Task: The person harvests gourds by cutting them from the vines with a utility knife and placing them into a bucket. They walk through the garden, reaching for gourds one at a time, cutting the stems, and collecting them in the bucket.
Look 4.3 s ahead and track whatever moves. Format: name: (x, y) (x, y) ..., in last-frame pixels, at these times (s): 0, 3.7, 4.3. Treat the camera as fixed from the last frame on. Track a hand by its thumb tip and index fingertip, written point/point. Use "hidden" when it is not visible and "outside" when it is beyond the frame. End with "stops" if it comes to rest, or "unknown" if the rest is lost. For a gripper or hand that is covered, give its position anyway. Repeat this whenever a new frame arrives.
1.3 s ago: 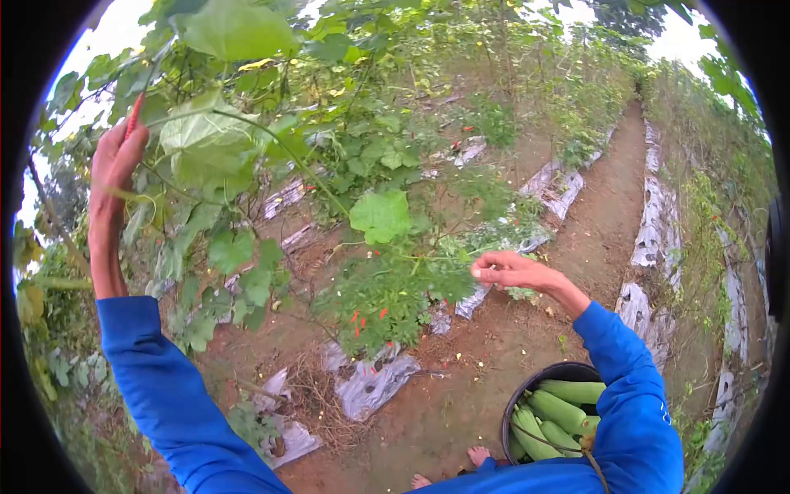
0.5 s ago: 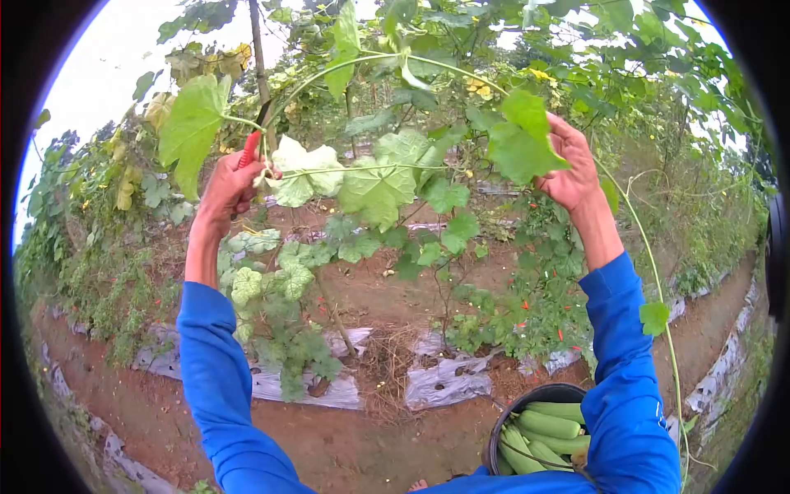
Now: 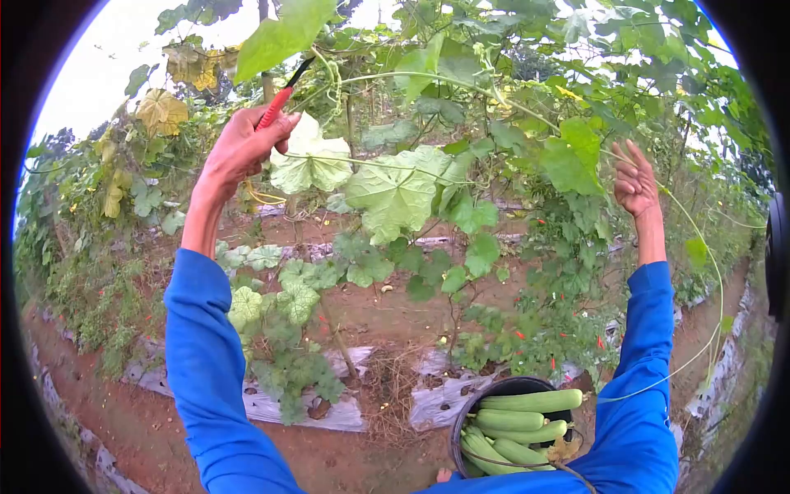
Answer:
red utility knife: (278, 103) outside outside
long leafy gourd vine: (451, 82) outside outside
left hand: (301, 119)/(281, 142) outside outside

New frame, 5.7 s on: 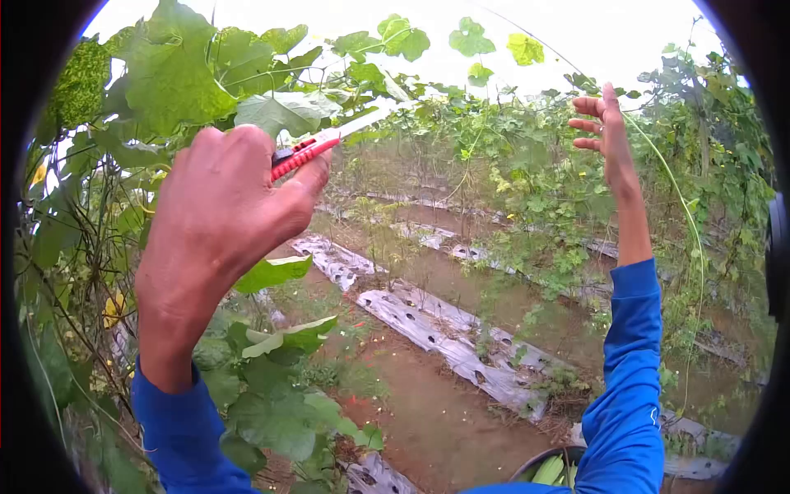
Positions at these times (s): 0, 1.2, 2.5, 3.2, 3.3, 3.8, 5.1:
red utility knife: (309, 149) (396, 306) (351, 286) (394, 320) (394, 325) (410, 341) outside
long leafy gourd vine: (525, 40) outside hidden hidden hidden hidden hidden
left hand: (304, 171)/(244, 186) (397, 312)/(357, 310) (351, 292)/(331, 286) (396, 326)/(377, 325) (397, 330)/(378, 331) (412, 345)/(398, 349) outside
right hand: (604, 84)/(574, 102) (620, 9)/(635, 29) (570, 15)/outside (584, 33)/outside (585, 35)/outside (587, 43)/(604, 37) (411, 361)/(390, 352)

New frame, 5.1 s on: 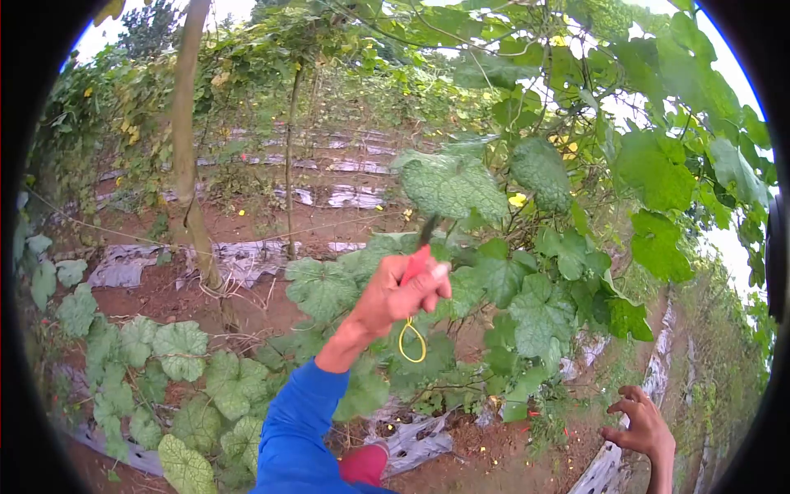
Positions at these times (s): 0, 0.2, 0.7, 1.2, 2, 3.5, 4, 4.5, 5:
red utility knife: (418, 259) (306, 179) (321, 54) (287, 40) (257, 31) (277, 6) (262, 37) (330, 56) (368, 42)
green gourd: hidden hidden hidden hidden outside outside (279, 27) (346, 42) (385, 48)
left hand: (439, 268)/(441, 294) (327, 160)/(349, 190) (335, 54)/(343, 68) (284, 22)/(290, 32) (265, 30)/(263, 39) outside (272, 25)/(283, 33) (341, 48)/(344, 50) (374, 42)/(367, 60)
right hand: (606, 435)/(614, 412) (572, 412)/(580, 386) (420, 326)/(422, 299) (392, 225)/(405, 202) (398, 197)/(416, 188) (379, 129)/(357, 136) (347, 86)/(349, 79) (359, 45)/(356, 50) (384, 37)/(378, 42)

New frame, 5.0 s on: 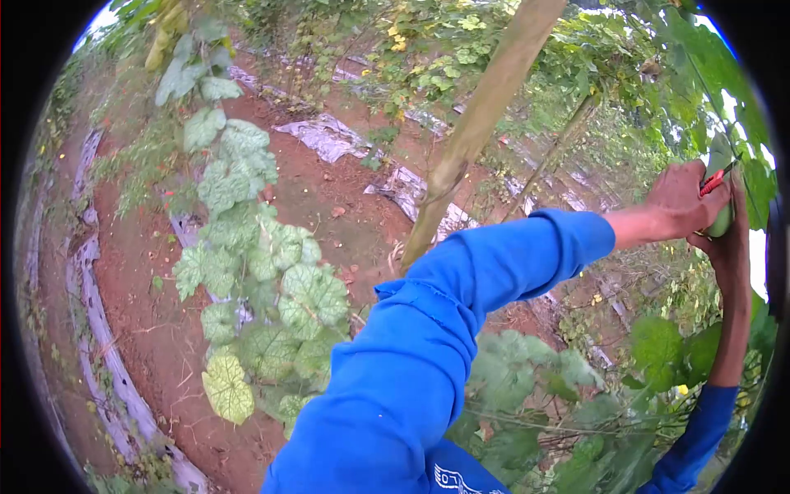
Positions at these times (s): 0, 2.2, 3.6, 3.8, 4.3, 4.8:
red utility knife: (713, 183) (78, 375) (75, 250) (73, 242) (69, 164) (90, 111)
green gourd: (718, 200) (126, 326) (91, 165) (86, 160) (85, 144) (100, 130)
left hand: (720, 194)/(699, 198) (76, 369)/(84, 371) (75, 243)/(79, 246) (73, 236)/(77, 239) (71, 159)/(72, 162) (91, 105)/(95, 105)
right hand: (727, 191)/(712, 178) (126, 333)/(131, 312) (76, 191)/(81, 193) (73, 182)/(78, 184) (73, 159)/(78, 161) (87, 139)/(91, 142)

